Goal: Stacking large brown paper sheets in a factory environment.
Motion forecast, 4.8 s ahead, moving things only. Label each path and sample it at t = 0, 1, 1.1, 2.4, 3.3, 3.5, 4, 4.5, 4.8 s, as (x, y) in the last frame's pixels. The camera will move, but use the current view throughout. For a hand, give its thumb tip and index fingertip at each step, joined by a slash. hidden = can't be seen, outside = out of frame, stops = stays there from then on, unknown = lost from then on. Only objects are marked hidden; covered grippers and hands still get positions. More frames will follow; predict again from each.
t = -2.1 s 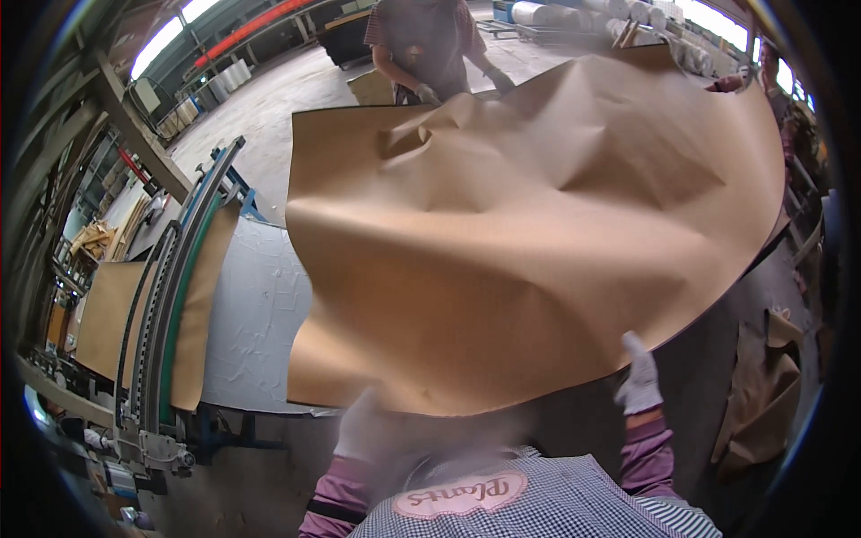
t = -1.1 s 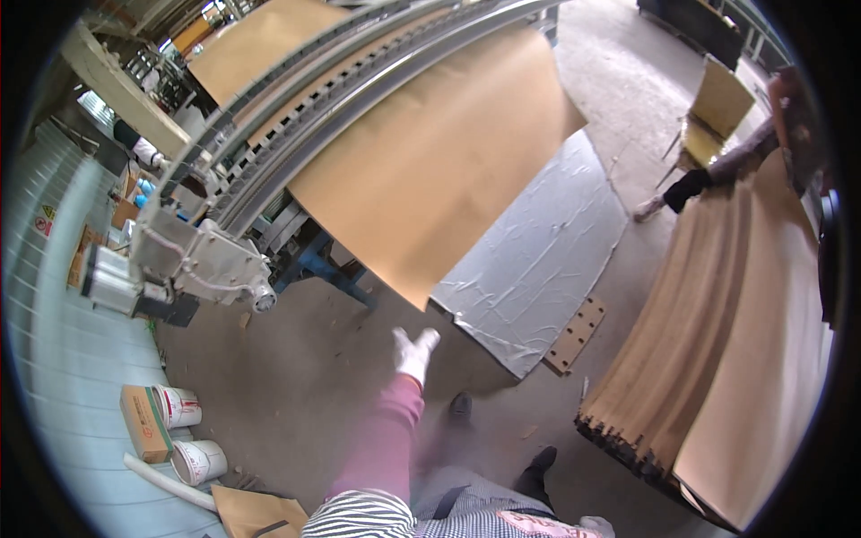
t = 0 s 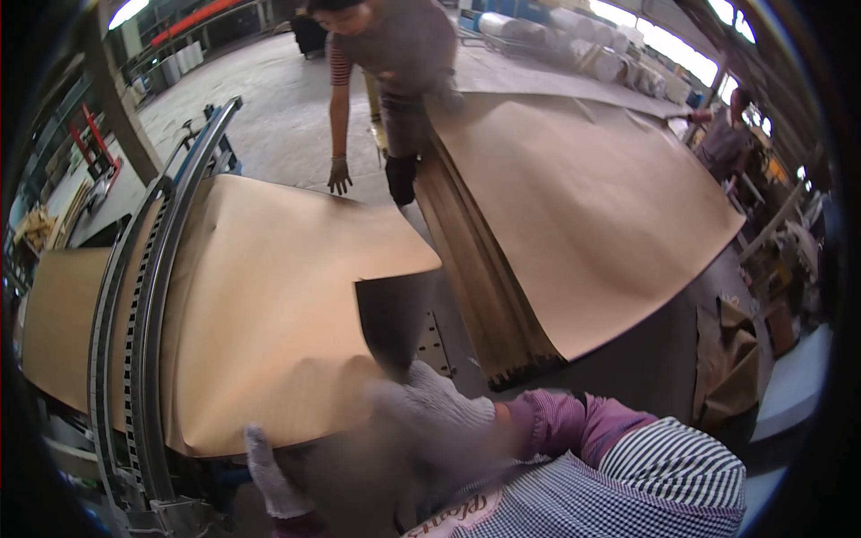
large brown paper sheet: (282, 309) (495, 197) (499, 200) (506, 232) (528, 215) (565, 209) (549, 209) (593, 203) (622, 211)
left hand: (257, 430)/(263, 405) (490, 370)/(498, 333) (478, 382)/(481, 345) (517, 345)/(521, 353) (446, 371)/(455, 371) (382, 382)/(391, 376) (311, 398)/(313, 394) (334, 351)/(333, 347) (519, 351)/(508, 342)
right hand: (371, 395)/(371, 380) (591, 350)/(564, 340) (595, 349)/(566, 341) (707, 258)/(693, 261) (551, 349)/(541, 365) (558, 329)/(550, 353) (590, 302)/(585, 327) (691, 238)/(686, 248) (708, 267)/(696, 263)

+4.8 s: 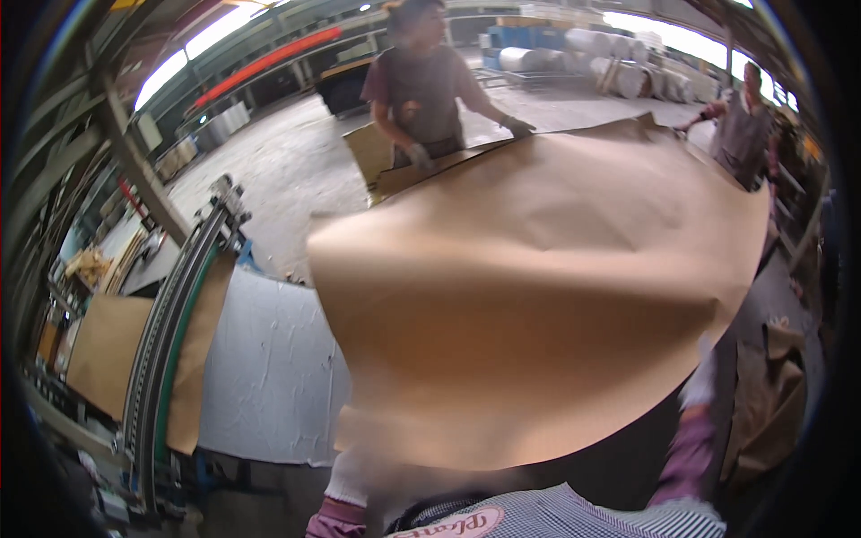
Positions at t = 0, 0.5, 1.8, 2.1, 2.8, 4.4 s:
large brown paper sheet: (552, 282) (554, 279) (525, 258) stops
large brown paper sheet: (196, 350) (196, 350) (197, 391) (164, 379) (175, 378) (293, 353)
left hand: (369, 439)/(365, 428) (407, 436)/(411, 447) (211, 439)/(224, 435) (182, 432)/(197, 425) (204, 422)/(223, 424) (300, 442)/(315, 436)
right hand: (703, 334)/(688, 328) (638, 372)/(632, 371) (303, 489)/(315, 479) (267, 444)/(266, 428) (293, 362)/(282, 376) (536, 389)/(519, 391)

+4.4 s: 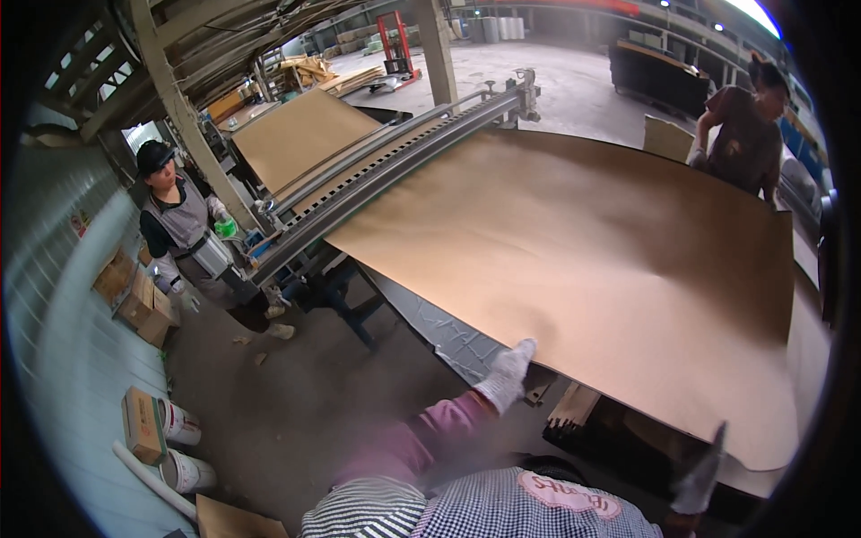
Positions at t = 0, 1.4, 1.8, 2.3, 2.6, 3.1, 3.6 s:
large brown paper sheet: (592, 262) (643, 268) (710, 313) (735, 358) (705, 351) (694, 325) (694, 325)
large brown paper sheet: hidden hidden hidden (450, 203) (450, 203) (450, 203) (422, 241)
left hand: (535, 338)/(546, 342) (483, 304)/(480, 305) (470, 305)/(470, 305) (583, 380)/(588, 377) (599, 396)/(601, 400) (485, 392)/(481, 395) (382, 302)/(364, 304)

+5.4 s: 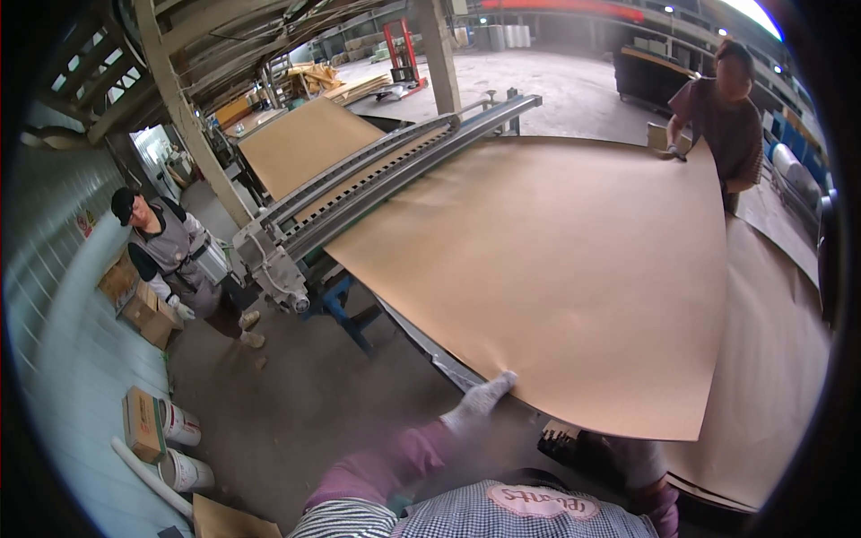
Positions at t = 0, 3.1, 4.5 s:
large brown paper sheet: (565, 269) (618, 305) (689, 350)
left hand: (509, 373)/(525, 378) (472, 345)/(475, 344) (435, 351)/(436, 359)
right hand: (614, 432)/(613, 408) (646, 429)/(697, 375) (590, 490)/(606, 452)

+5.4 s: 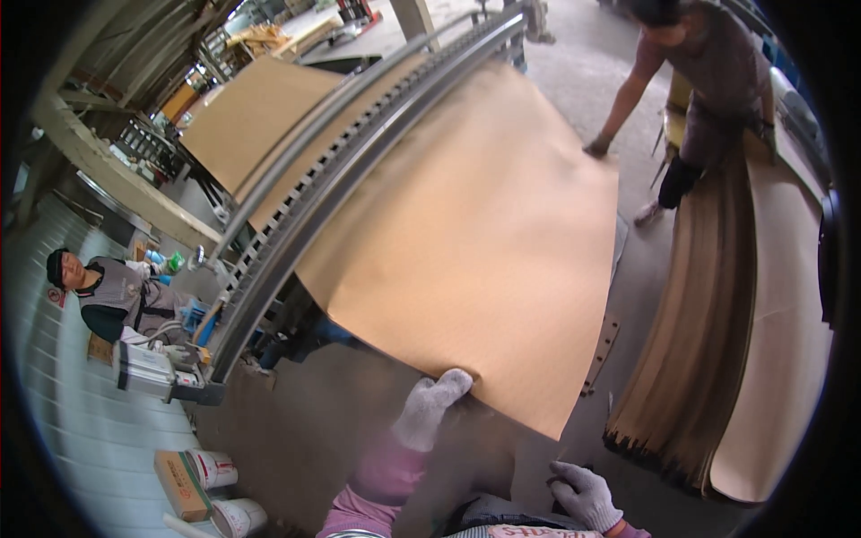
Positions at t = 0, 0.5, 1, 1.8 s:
large brown paper sheet: (471, 249) (554, 267) (652, 293) (702, 311)
left hand: (461, 377)/(468, 378) (535, 441)/(549, 435) (664, 490)/(666, 496) (626, 458)/(625, 444)
right hand: (558, 488)/(559, 470) (659, 522)/(659, 499) (682, 516)/(683, 498) unknown

